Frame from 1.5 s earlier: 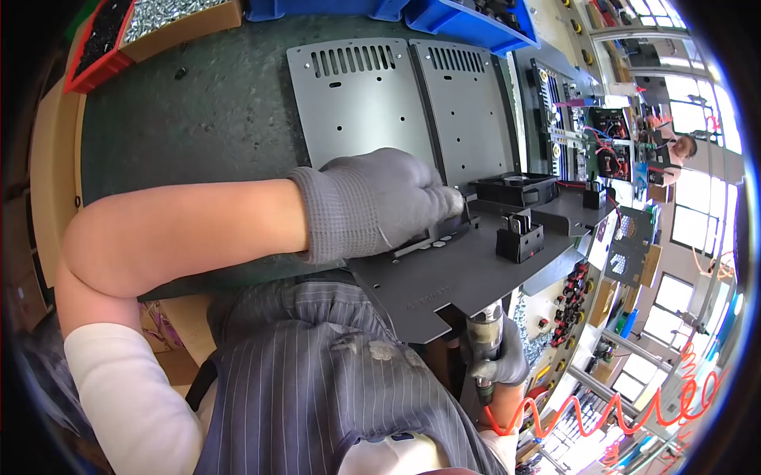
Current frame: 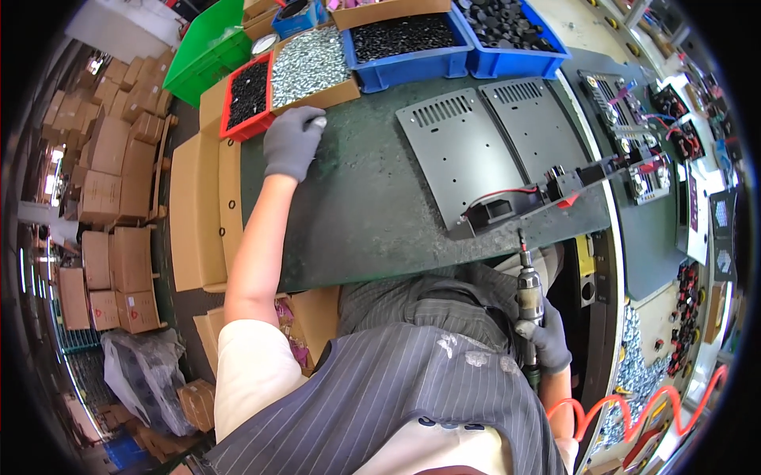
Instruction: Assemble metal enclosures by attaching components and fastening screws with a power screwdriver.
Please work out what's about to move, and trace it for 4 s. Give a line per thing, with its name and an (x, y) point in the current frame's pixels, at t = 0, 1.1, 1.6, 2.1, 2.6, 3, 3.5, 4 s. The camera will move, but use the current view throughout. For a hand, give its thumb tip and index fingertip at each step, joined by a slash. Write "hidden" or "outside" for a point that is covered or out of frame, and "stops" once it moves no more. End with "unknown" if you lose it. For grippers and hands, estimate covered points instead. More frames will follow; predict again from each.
pneumatic power screwdriver: (529, 303) (507, 330) (507, 313) (495, 304) (496, 301) (498, 297) (508, 298) (509, 301)
gray L-shaped metal enclosure with red switch: (485, 190) (485, 190) (486, 171) (485, 170) (495, 175) (492, 179) (488, 173) (488, 173)
left hand: (322, 119)/(321, 114) (453, 274)/(443, 235) (459, 225)/(460, 210) (455, 219)/(457, 202) (460, 228)/(466, 204) (453, 228)/(457, 193) (342, 120)/(340, 120) (341, 131)/(331, 128)
right hand: (521, 326)/(527, 288) (505, 378)/(501, 330) (501, 343)/(500, 306) (490, 333)/(486, 301) (492, 336)/(490, 301) (493, 328)/(492, 291) (507, 327)/(503, 287) (510, 330)/(504, 290)

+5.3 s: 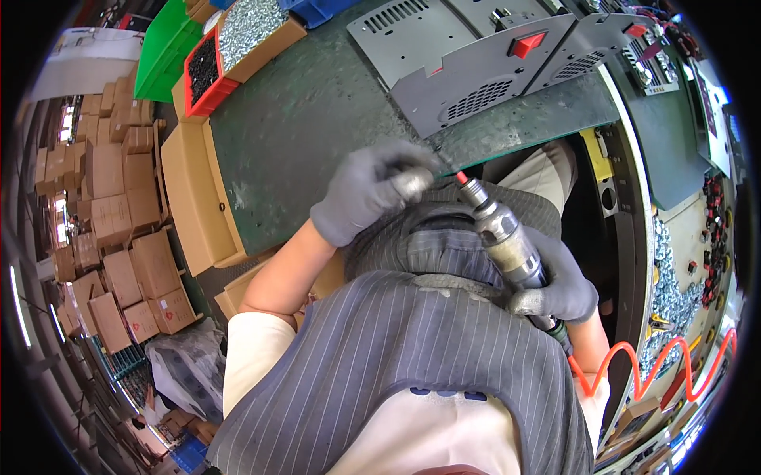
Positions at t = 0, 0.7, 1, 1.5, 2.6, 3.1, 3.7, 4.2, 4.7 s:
pneumatic power screwdriver: (511, 252) (465, 209) (491, 213) (492, 198) (558, 221) (607, 226) (589, 181) (571, 158) (634, 232)
gray L-shaped metal enclosure with red switch: (458, 71) (458, 71) (458, 71) (458, 71) (458, 71) (458, 71) (437, 78) (433, 75) (443, 80)
left hand: (426, 176)/(430, 161) (405, 121)/(419, 76) (277, 76)/(274, 63) (287, 65)/(280, 61) (445, 154)/(465, 151) (466, 135)/(480, 147) (427, 154)/(403, 139) (444, 133)/(439, 94) (447, 136)/(439, 97)
right hand: (517, 314)/(495, 250) (516, 281)/(508, 206) (508, 259)/(509, 218) (505, 255)/(507, 217) (525, 279)/(517, 225) (535, 298)/(519, 239) (532, 244)/(533, 195) (527, 227)/(532, 184) (605, 279)/(610, 254)

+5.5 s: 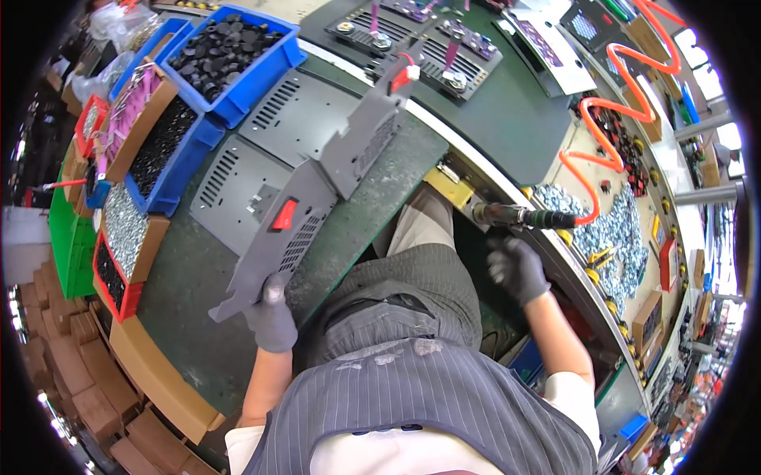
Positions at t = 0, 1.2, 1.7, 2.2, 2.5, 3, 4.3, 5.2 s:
gray L-shaped metal enclosure with red switch: (264, 226) (190, 326) (188, 314) (190, 314) (188, 323) (183, 347) (199, 317) (199, 317)
gray L-shaped metal enclosure with red switch: (339, 131) (234, 182) (286, 190) (286, 190) (286, 190) (286, 190) (286, 190) (280, 185)
vented front panel with knobs and pink strip: (455, 62) (455, 62) (455, 62) (453, 22) (173, 114) (178, 233) (151, 230) (151, 230)
left hand: (275, 276)/(258, 255) (197, 332)/(178, 324) (193, 329)/(172, 318) (193, 328)/(174, 320) (194, 343)/(170, 323) (184, 361)/(162, 346) (195, 256)/(184, 212) (277, 200)/(261, 179)
right hand: (512, 239)/(491, 241) (217, 194)/(191, 170) outside/(533, 0) (490, 48)/(481, 49) (253, 46)/(250, 26) (185, 199)/(181, 184) (433, 34)/(428, 29) (394, 7)/outside

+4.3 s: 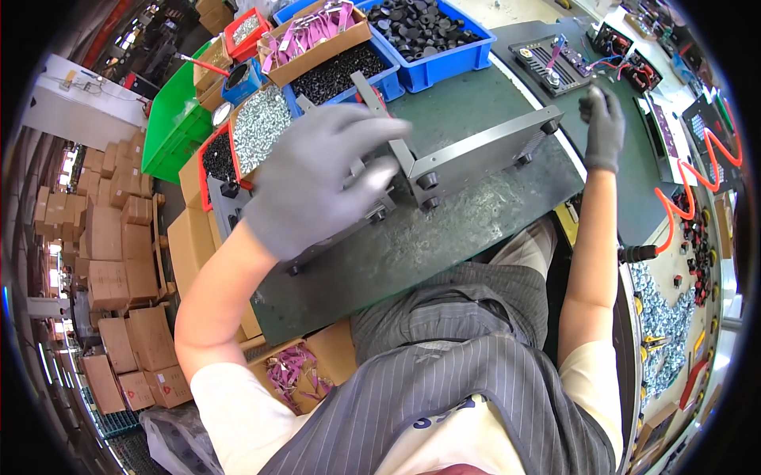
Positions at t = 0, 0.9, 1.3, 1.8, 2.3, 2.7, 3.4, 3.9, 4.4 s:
pneumatic power screwdriver: (633, 254) (633, 254) (633, 254) (633, 254) (633, 254) (633, 254) (633, 254) (633, 254) (598, 264)
vented front panel with knobs and pink strip: (553, 64) (554, 52) (525, 77) (509, 77) (490, 75) (497, 85) stops
left hand: (386, 168)/(396, 127) (459, 164)/(444, 142) (462, 165)/(447, 145) (460, 168)/(444, 149) (468, 158)/(460, 136) (247, 89)/(249, 69) (237, 168)/(230, 161) (212, 157)/(217, 151) (195, 157)/(203, 152)
right hand: (595, 90)/(590, 84) (568, 55)/(576, 49) (539, 77)/(544, 32) (529, 90)/(519, 56) (525, 88)/(503, 54) (563, 145)/(556, 131) (563, 293)/(557, 287) (657, 240)/(644, 246) (606, 266)/(594, 249)

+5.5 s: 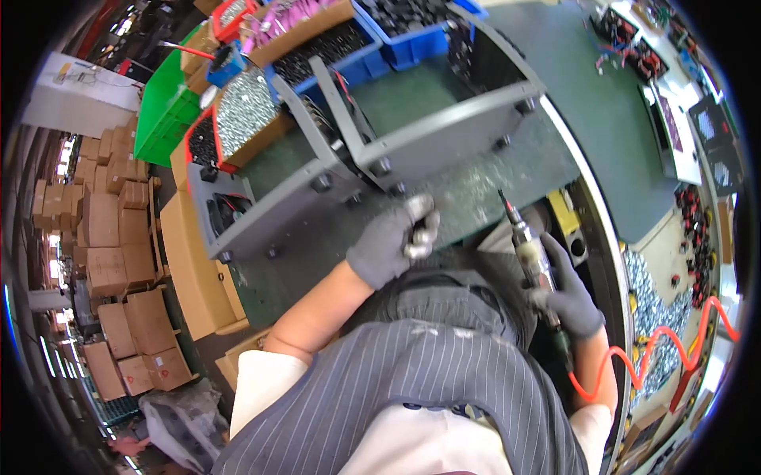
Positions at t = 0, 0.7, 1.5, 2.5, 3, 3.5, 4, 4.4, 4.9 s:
pneumatic power screwdriver: (535, 267) (526, 269) (583, 216) (581, 220) (538, 263) (526, 264) (536, 264) (562, 214) (561, 202)
gray L-shaped metal enclosure with red switch: (434, 137) (434, 137) (434, 137) (434, 137) (434, 137) (434, 137) (434, 137) (436, 144) (424, 149)
left hand: (424, 200)/(448, 204) (467, 165)/(487, 173) (535, 156)/(527, 150) (523, 152)/(522, 143) (463, 181)/(482, 180) (459, 170)/(479, 181) (494, 189)/(494, 201) (500, 110)/(476, 67) (472, 134)/(463, 116)
right hand: (536, 290)/(544, 245) (536, 313)/(512, 261) (588, 251)/(566, 208) (574, 255)/(565, 206) (541, 303)/(529, 251) (526, 311)/(516, 255) (540, 310)/(525, 256) (557, 244)/(552, 201) (554, 229)/(547, 193)

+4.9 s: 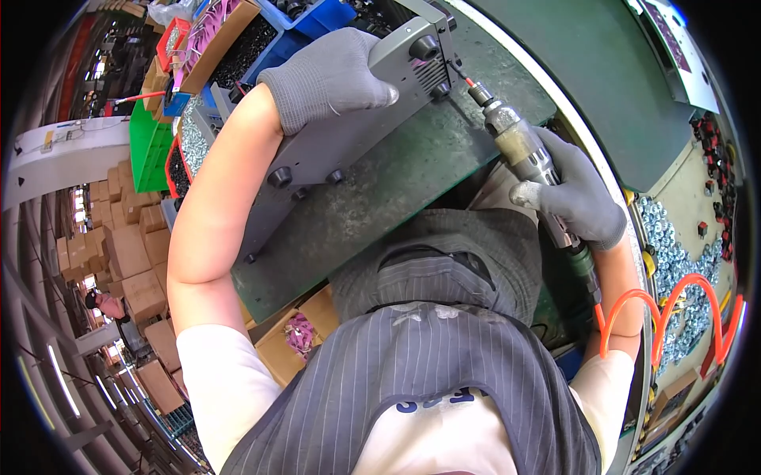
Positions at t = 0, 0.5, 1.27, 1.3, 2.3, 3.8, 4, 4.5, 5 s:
pneumatic power screwdriver: (527, 157) (537, 195) (507, 240) (507, 240) (504, 245) (513, 153) (508, 151) (525, 216) (522, 218)
gray L-shaped metal enclosure with red switch: (345, 128) (346, 121) (346, 121) (346, 121) (346, 121) (343, 120) (339, 120) (400, 88) (413, 79)
vented front panel with knobs and pink strip: (395, 14) (395, 14) (395, 14) (395, 14) (395, 14) (377, 2) outside outside outside
left hand: (392, 96)/(386, 76) (413, 84)/(419, 82) (409, 147)/(436, 139) (408, 147)/(435, 140) (436, 162)/(454, 167) (388, 91)/(366, 70) (394, 84)/(367, 71) (436, 62)/(392, 44) (377, 164)/(398, 155)
right hand: (520, 195)/(513, 145) (528, 240)/(527, 178) (502, 300)/(502, 223) (501, 301)/(500, 225) (506, 301)/(501, 212) (505, 185)/(515, 118) (503, 182)/(513, 117) (515, 248)/(523, 190) (513, 248)/(511, 199)

